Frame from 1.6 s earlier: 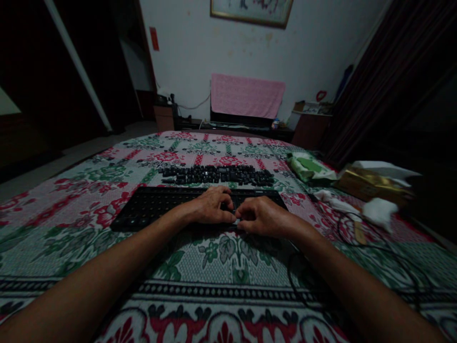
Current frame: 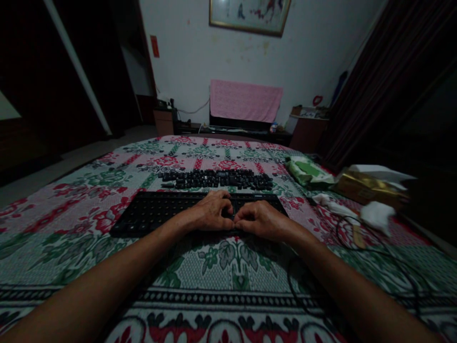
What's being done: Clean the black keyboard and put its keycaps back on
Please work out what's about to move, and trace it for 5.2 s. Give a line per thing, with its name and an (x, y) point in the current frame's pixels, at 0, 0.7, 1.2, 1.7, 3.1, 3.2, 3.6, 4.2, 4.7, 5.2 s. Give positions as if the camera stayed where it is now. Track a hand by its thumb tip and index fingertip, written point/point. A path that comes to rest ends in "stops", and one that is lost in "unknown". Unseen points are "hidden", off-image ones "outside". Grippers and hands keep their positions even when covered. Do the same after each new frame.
small black keycap: hidden (240, 185) (240, 187) (242, 193) (246, 225) stops
right hand: (239, 223)/(236, 226) (242, 187)/(240, 183) (241, 188)/(240, 184) (245, 196)/(242, 193) (253, 229)/(249, 226) stops

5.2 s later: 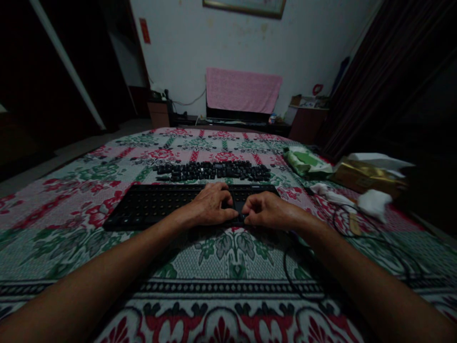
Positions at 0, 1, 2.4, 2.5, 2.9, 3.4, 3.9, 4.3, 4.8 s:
left hand: (236, 213)/(231, 208) (234, 211)/(231, 207) (239, 215)/(232, 207) (239, 215)/(232, 207) (240, 215)/(232, 206) (235, 209)/(228, 199) (238, 191)/(237, 187) stops
right hand: (248, 221)/(246, 217) (249, 221)/(247, 217) (248, 219)/(246, 220) (247, 218)/(246, 220) (264, 191)/(260, 187) (263, 194)/(258, 191) (251, 177)/(247, 175) (247, 177)/(242, 175) (251, 186)/(245, 183)

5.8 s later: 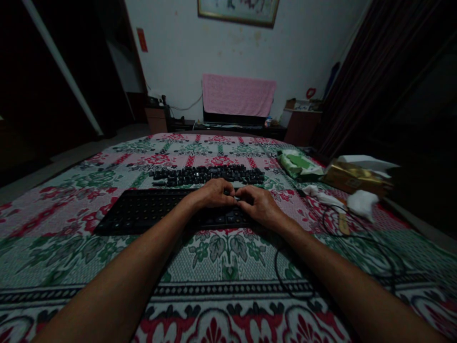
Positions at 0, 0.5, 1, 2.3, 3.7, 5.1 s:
small black keycap: (236, 198) (236, 199) (236, 200) (235, 200) (238, 202) (240, 218)
left hand: (234, 201)/(233, 197) (233, 200)/(233, 199) (233, 200)/(232, 200) (233, 201)/(230, 205) (233, 197)/(231, 201) (240, 220)/(232, 205)
right hand: (241, 202)/(235, 197) (243, 202)/(236, 198) (242, 203)/(236, 199) (242, 204)/(234, 199) (243, 204)/(237, 200) (242, 223)/(241, 219)

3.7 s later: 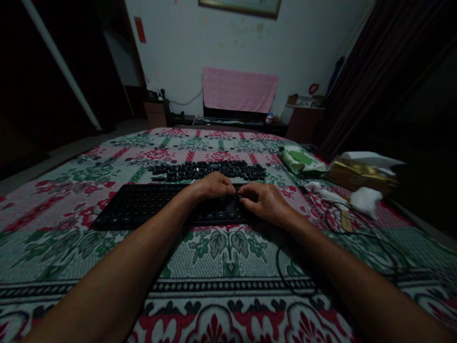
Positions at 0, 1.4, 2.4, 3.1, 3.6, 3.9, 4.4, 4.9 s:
small black keycap: (239, 197) (241, 214) (241, 214) (241, 214) (240, 214) (242, 214) (240, 212) (238, 196)
left hand: (234, 192)/(232, 197) (241, 216)/(233, 201) (241, 217)/(235, 201) (234, 212)/(234, 201) (238, 214)/(233, 201) (239, 216)/(233, 201) (234, 213)/(233, 200) (237, 206)/(232, 201)
right hand: (245, 199)/(238, 196) (243, 219)/(242, 215) (244, 219)/(241, 215) (245, 217)/(241, 214) (245, 218)/(241, 215) (246, 216)/(242, 217) (247, 217)/(242, 213) (241, 199)/(238, 195)

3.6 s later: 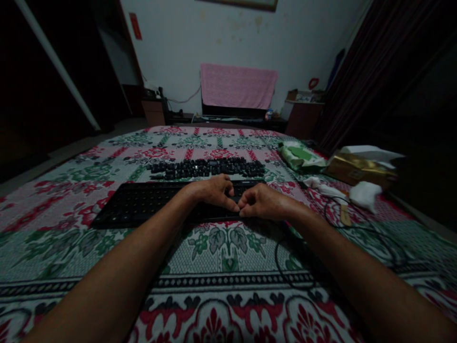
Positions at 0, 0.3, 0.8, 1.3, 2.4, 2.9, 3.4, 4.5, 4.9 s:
small black keycap: (239, 211) (240, 211) (239, 208) (237, 193) (234, 197) (233, 194) (240, 206) (239, 211) (239, 211)
left hand: (237, 211)/(232, 198) (238, 212)/(231, 197) (233, 209)/(232, 197) (236, 202)/(231, 198) (230, 201)/(231, 197) (231, 195)/(230, 198) (227, 198)/(231, 195) (236, 209)/(228, 208) (235, 210)/(229, 208)
right hand: (243, 214)/(240, 212) (244, 213)/(240, 213) (246, 213)/(241, 209) (239, 195)/(237, 192) (239, 199)/(235, 196) (238, 196)/(232, 193) (245, 208)/(240, 207) (242, 215)/(239, 212) (242, 215)/(239, 212)

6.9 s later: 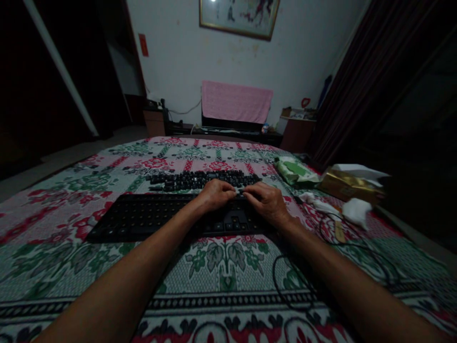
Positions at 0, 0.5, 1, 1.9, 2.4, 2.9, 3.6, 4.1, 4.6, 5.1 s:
small black keycap: (241, 192) (239, 198) (238, 198) (240, 201) (239, 206) (240, 212) (246, 223) stops
left hand: (235, 194)/(236, 194) (240, 195)/(239, 198) (238, 197)/(239, 197) (240, 200)/(239, 202) (240, 206)/(244, 204) (240, 213)/(246, 211) (234, 216)/(235, 219) (236, 216)/(236, 218) (238, 219)/(238, 220) (242, 223)/(238, 224)
right hand: (247, 193)/(243, 191) (245, 200)/(240, 199) (243, 201)/(239, 195) (243, 207)/(236, 199) (243, 211)/(237, 208) (246, 216)/(239, 216) (251, 227)/(246, 224) (250, 226)/(245, 224) (250, 227)/(244, 226) (250, 228)/(243, 228)

